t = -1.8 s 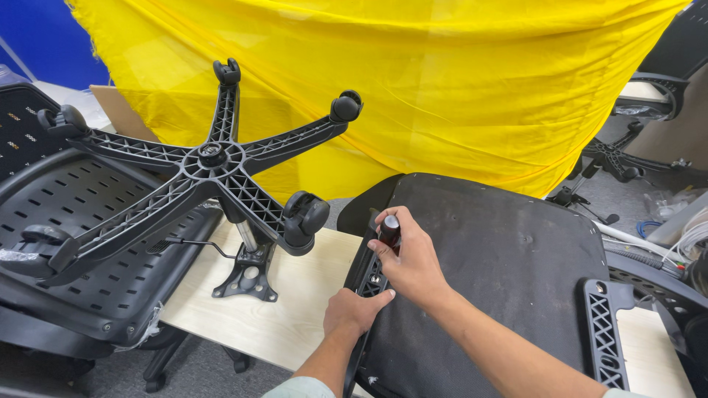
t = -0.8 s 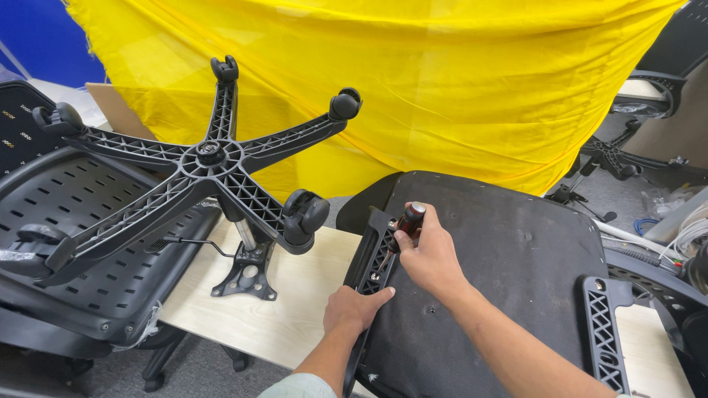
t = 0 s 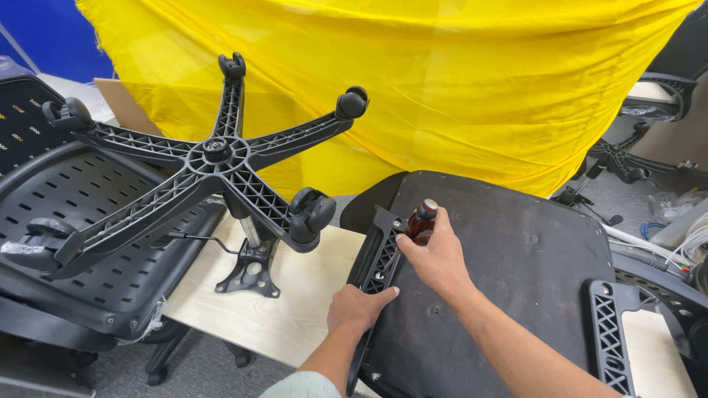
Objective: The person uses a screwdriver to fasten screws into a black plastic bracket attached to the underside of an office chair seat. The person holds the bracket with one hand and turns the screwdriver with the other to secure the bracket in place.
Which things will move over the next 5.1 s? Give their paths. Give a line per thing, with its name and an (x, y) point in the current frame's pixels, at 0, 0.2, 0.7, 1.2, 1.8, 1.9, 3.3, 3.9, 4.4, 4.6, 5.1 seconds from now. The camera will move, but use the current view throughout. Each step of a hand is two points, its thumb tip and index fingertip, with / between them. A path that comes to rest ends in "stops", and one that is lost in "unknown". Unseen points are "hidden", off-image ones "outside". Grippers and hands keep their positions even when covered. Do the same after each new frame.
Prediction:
red and black screwdriver: (418, 223) (410, 223) (408, 218) (410, 218) (411, 218) (413, 218) (407, 211) (399, 212) stops
left hand: (399, 295)/(370, 311) (398, 294)/(367, 308) (397, 293)/(365, 306) (397, 290)/(367, 305) (397, 291)/(370, 307) (397, 292)/(370, 307) (398, 290)/(368, 303) (399, 292)/(367, 305) (390, 279)/(363, 256) (381, 274)/(374, 257) (380, 273)/(369, 262)
right hand: (400, 239)/(419, 221) (393, 235)/(409, 218) (396, 234)/(409, 213) (397, 231)/(412, 213) (399, 227)/(412, 211) (400, 226)/(414, 210) (395, 219)/(412, 192) (388, 204)/(398, 187) (395, 202)/(404, 182) (391, 204)/(399, 188) (387, 205)/(398, 188)

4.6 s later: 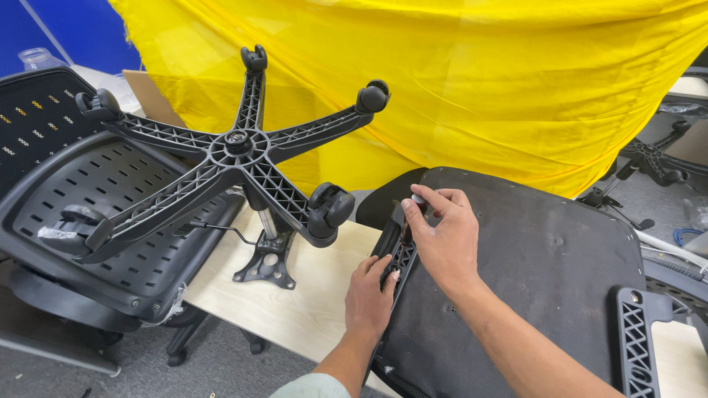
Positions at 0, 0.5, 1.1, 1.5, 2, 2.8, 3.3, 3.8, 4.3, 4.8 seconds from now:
red and black screwdriver: (416, 210) (415, 211) (421, 208) (417, 211) (413, 214) (413, 219) (416, 218) (419, 226) (424, 219) (422, 219)
left hand: (395, 274)/(388, 257) (393, 273)/(382, 261) (397, 272)/(395, 258) (397, 273)/(398, 266) (400, 273)/(396, 266) (402, 270)/(398, 266) (406, 273)/(397, 270) (406, 276)/(390, 270) (423, 291)/(378, 283) (424, 291)/(377, 282)
right hand: (407, 204)/(416, 187) (404, 205)/(416, 188) (419, 206)/(424, 185) (405, 212)/(415, 188) (398, 217)/(409, 188) (395, 231)/(410, 184) (400, 227)/(418, 206) (402, 241)/(420, 225) (412, 240)/(413, 219) (405, 237)/(412, 220)

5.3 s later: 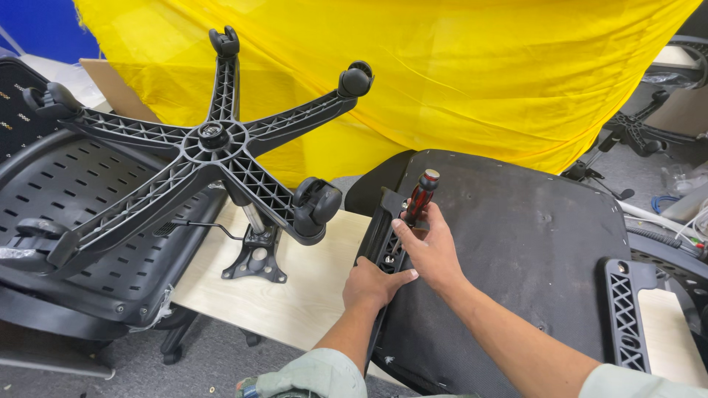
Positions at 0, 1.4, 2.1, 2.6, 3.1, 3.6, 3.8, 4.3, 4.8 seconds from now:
red and black screwdriver: (417, 203) (399, 202) (408, 202) (386, 204) (397, 197) (397, 200) (402, 200) (396, 207) (401, 207)
right hand: (397, 223)/(407, 205) (409, 215)/(387, 222) (411, 213)/(398, 217) (383, 221)/(377, 220) (395, 218)/(388, 212) (392, 225)/(395, 196) (397, 226)/(397, 196) (392, 232)/(394, 202) (389, 223)/(395, 205)

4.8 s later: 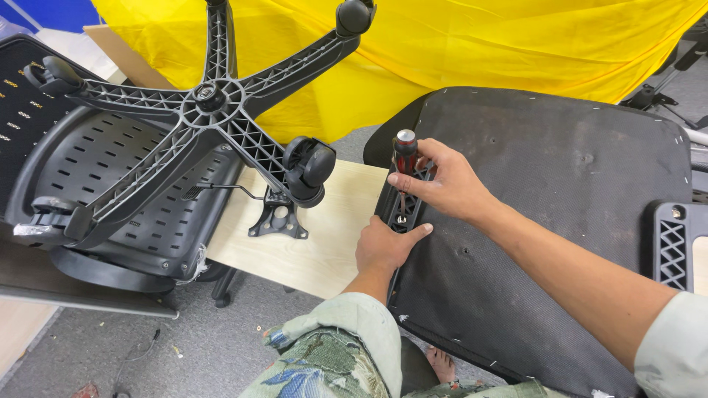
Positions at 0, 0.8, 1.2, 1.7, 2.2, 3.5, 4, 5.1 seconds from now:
red and black screwdriver: (405, 164) (406, 164) (408, 160) (411, 162) (412, 160) (418, 161) (414, 162) (419, 178)
left hand: (431, 231)/(386, 231) (430, 231)/(385, 232) (430, 231)/(386, 230) (429, 232)/(385, 231) (428, 231)/(385, 232) (408, 221)/(393, 218) (415, 224)/(390, 220) (406, 220)/(391, 220)
right hand: (391, 182)/(400, 162) (395, 184)/(401, 160) (396, 180)/(407, 149) (408, 174)/(410, 147) (409, 169)/(414, 141) (413, 178)/(416, 147) (408, 178)/(409, 157) (398, 191)/(405, 169)

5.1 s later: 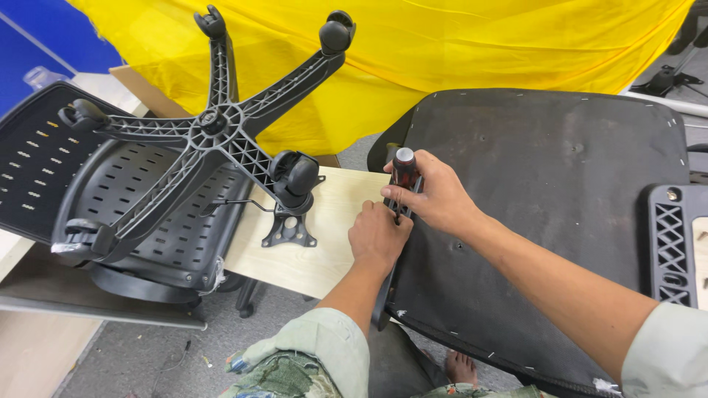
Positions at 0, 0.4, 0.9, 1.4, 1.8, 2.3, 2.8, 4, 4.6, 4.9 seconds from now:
red and black screwdriver: (404, 178) (395, 170) (402, 167) (398, 165) (396, 162) (390, 166) (409, 161) (464, 169) (462, 266) (453, 264)
left hand: (403, 220)/(390, 222) (410, 218)/(385, 219) (405, 219)/(391, 222) (403, 220)/(387, 222) (402, 218)/(389, 220) (393, 226)/(377, 217) (404, 222)/(392, 213) stops
right hand: (384, 192)/(391, 171) (385, 184)/(388, 153) (389, 185)/(403, 157) (385, 182)/(397, 157) (389, 177)/(396, 150) (383, 185)/(392, 149) (399, 174)/(411, 139) (457, 154)/(477, 148) (436, 220)/(431, 221) (430, 231)/(418, 224)

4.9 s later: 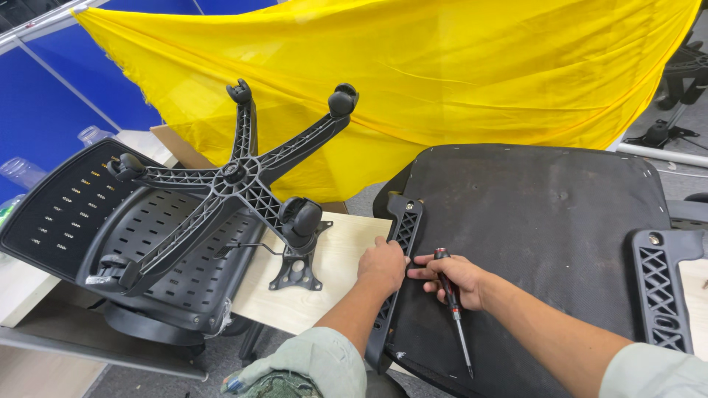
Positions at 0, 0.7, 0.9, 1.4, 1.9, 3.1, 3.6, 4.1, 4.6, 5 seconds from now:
red and black screwdriver: (451, 300) (458, 307) (457, 307) (451, 306) (467, 309) (656, 310) outside outside outside outside
small metal screw: hidden hidden hidden hidden hidden (624, 253) (662, 319) (693, 373) stops
left hand: (408, 260)/(391, 253) (405, 260)/(393, 260) (409, 266)/(400, 265) (417, 270)/(409, 271) (430, 268)/(405, 267) (590, 290)/(544, 247) (621, 326)/(554, 251) (612, 327)/(547, 255) (616, 327)/(550, 254) (624, 329)/(556, 253)
right hand: (427, 267)/(417, 260) (434, 283)/(419, 268) (428, 275)/(419, 267) (418, 274)/(421, 280) (435, 265)/(439, 280) (632, 256)/(630, 264) outside/(707, 355) (701, 384)/(688, 379) outside/(703, 393) outside

